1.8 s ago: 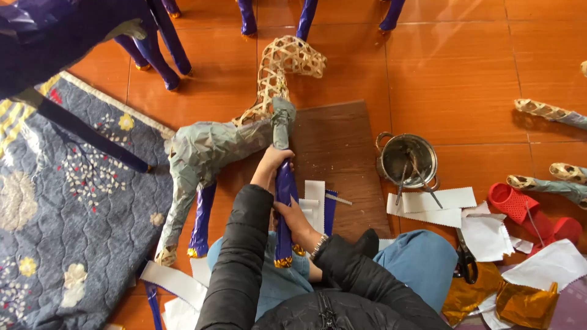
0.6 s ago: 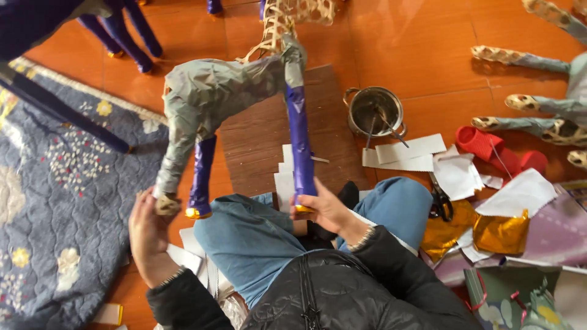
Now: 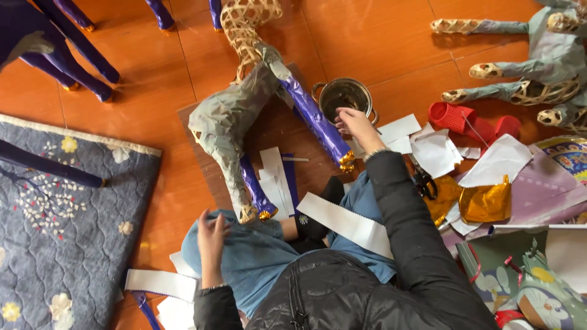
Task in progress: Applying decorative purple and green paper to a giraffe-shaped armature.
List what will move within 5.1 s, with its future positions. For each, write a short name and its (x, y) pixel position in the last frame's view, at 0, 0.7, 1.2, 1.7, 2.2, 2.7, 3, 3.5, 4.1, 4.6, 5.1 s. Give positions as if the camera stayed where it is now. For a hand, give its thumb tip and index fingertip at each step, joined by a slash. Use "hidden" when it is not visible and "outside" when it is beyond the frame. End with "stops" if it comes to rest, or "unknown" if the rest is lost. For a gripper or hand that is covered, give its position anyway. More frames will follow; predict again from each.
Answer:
white-backed foil paper piece: (436, 153) (436, 153) (436, 153) (436, 153) (436, 153) (436, 153) (437, 148) (432, 156) (452, 158) (443, 166) (363, 196)
gold foil piece: hidden hidden hidden hidden hidden hidden hidden hidden hidden (471, 176) (439, 168)
left hand: (221, 215)/(206, 209) (211, 210)/(207, 207) (211, 210)/(211, 207) (210, 210)/(211, 207) (210, 210)/(210, 208) (211, 213)/(212, 210) (214, 217)/(214, 214) (218, 226)/(216, 221) (220, 223)/(220, 218) (221, 222)/(220, 218) (224, 221)/(229, 213)
right hand: (339, 111)/(337, 107) (312, 84)/(312, 79) (284, 84)/(286, 80) (287, 83)/(293, 81) (289, 80)/(298, 75) (418, 127)/(416, 139) (424, 163)/(425, 155) (434, 176)/(440, 178) (461, 187)/(464, 184) (455, 179)/(498, 177) (373, 205)/(367, 199)

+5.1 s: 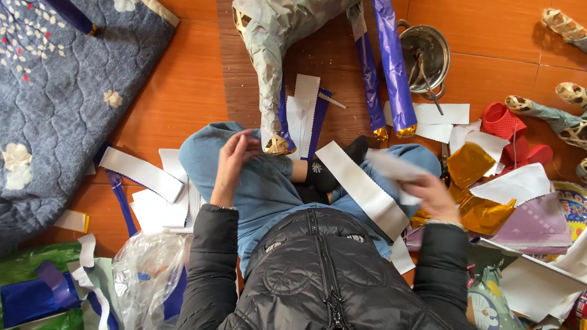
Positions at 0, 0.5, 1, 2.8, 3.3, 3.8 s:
white-backed foil paper piece: (396, 169) (366, 117) (346, 122) (326, 127) stops
left hand: (243, 137)/(250, 130) (294, 147)/(273, 116) (283, 142)/(270, 118) unknown
right hand: (405, 182)/(401, 173) (383, 133)/(401, 104) (358, 131)/(370, 110) (402, 155)/(400, 156) (401, 153)/(401, 155) (347, 184)/(345, 186)

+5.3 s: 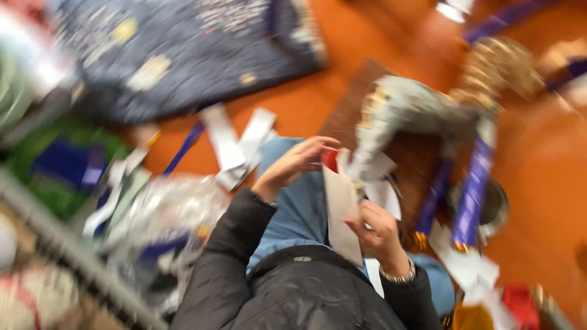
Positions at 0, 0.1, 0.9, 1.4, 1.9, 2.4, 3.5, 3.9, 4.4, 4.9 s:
red textbook cover: (341, 206) (331, 209) (295, 230) (315, 225) (340, 202) (271, 140) (144, 99) stops
green paper sheet: hidden hidden (90, 210) (90, 210) (90, 210) (90, 210) (141, 163) (277, 155) (315, 179) (333, 192)
left hand: (323, 145)/(338, 141) (318, 153)/(330, 151) (324, 191)/(334, 190) (315, 182)/(322, 187) (310, 184)/(307, 185) (221, 139)/(226, 136) (123, 145)/(120, 138) (262, 140)/(263, 129) (302, 199)/(305, 141) (282, 184)/(287, 174)
right hand: (346, 218)/(365, 229) (345, 216)/(357, 227) (311, 253)/(299, 232) (327, 224)/(328, 226) (364, 187)/(368, 190) (366, 182)/(373, 169) (336, 205)/(331, 202) (293, 210)/(301, 178) (317, 185)/(317, 169) (384, 183)/(381, 185)

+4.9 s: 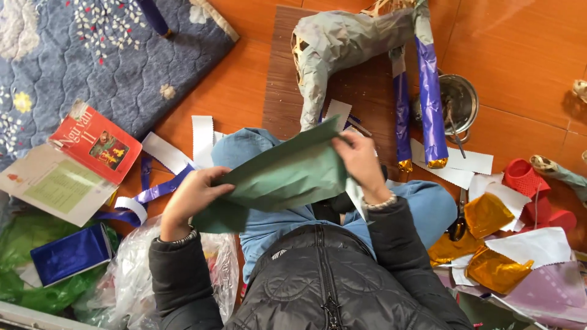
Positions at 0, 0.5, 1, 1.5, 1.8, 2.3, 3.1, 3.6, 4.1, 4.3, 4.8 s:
green paper sheet: (280, 176) (280, 185) (279, 193) (285, 201) (279, 196) (295, 179) (253, 164) (299, 154) (301, 159) stops
pale green paper offcut: hidden hidden hidden hidden hidden (151, 238) (172, 218) stops
left hand: (233, 188)/(236, 176) (208, 186)/(214, 171) (280, 182)/(274, 156) (291, 178)/(278, 157) (267, 180)/(259, 156) (98, 277)/(83, 267) (204, 166)/(191, 163) (309, 128)/(305, 98) (313, 105)/(301, 110) (314, 110)/(302, 120) (305, 104)/(303, 110)
right hand: (328, 142)/(325, 145) (341, 162)/(341, 160) (300, 192)/(315, 189) (288, 195)/(295, 195) (293, 196)/(303, 195) (360, 178)/(364, 169) (368, 164)/(382, 135) (325, 102)/(329, 104) (326, 101)/(330, 107) (323, 106)/(328, 104) (310, 117)/(327, 105)

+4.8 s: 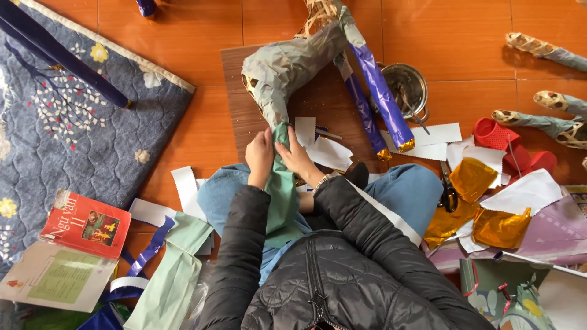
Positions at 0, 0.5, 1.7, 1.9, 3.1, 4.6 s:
green paper sheet: (282, 183) (286, 193) (303, 184) (300, 188) (292, 151) (299, 149)
left hand: (268, 131)/(268, 137) (294, 157)/(275, 137) (296, 155)/(286, 145) (294, 156)/(282, 143) (289, 153)/(280, 141) (299, 159)/(287, 147)
right hand: (276, 141)/(289, 125) (280, 133)/(287, 134) (325, 175)/(320, 173) (306, 173)/(300, 170) (293, 144)/(295, 137) (320, 166)/(321, 168)

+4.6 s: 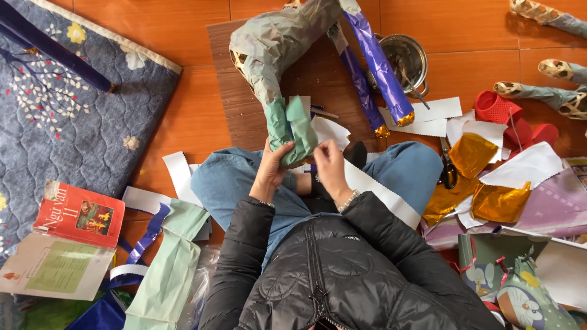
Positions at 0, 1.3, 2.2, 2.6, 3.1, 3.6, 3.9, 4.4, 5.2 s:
paper-covered bamboo animal armature: (289, 37) (285, 37) (288, 32) (290, 34) (289, 36) (289, 35) (287, 34) (291, 32) (301, 34)
green paper sheet: (293, 131) (278, 136) (278, 133) (279, 134) (283, 135) (281, 138) (280, 135) (281, 134) (270, 128)
left hand: (294, 142)/(281, 129) (277, 139)/(272, 134) (255, 130)/(250, 114) (261, 128)/(261, 116) (284, 127)/(275, 109) (275, 137)/(278, 132) (298, 142)/(287, 131) (302, 148)/(290, 133) (283, 145)/(278, 143)
right hand: (315, 148)/(317, 150) (276, 140)/(273, 135) (272, 138)/(272, 132) (274, 138)/(274, 133) (271, 109)/(274, 107) (265, 100)/(260, 125) (263, 101)/(261, 111) (267, 86)/(266, 104) (448, 122)/(431, 116)

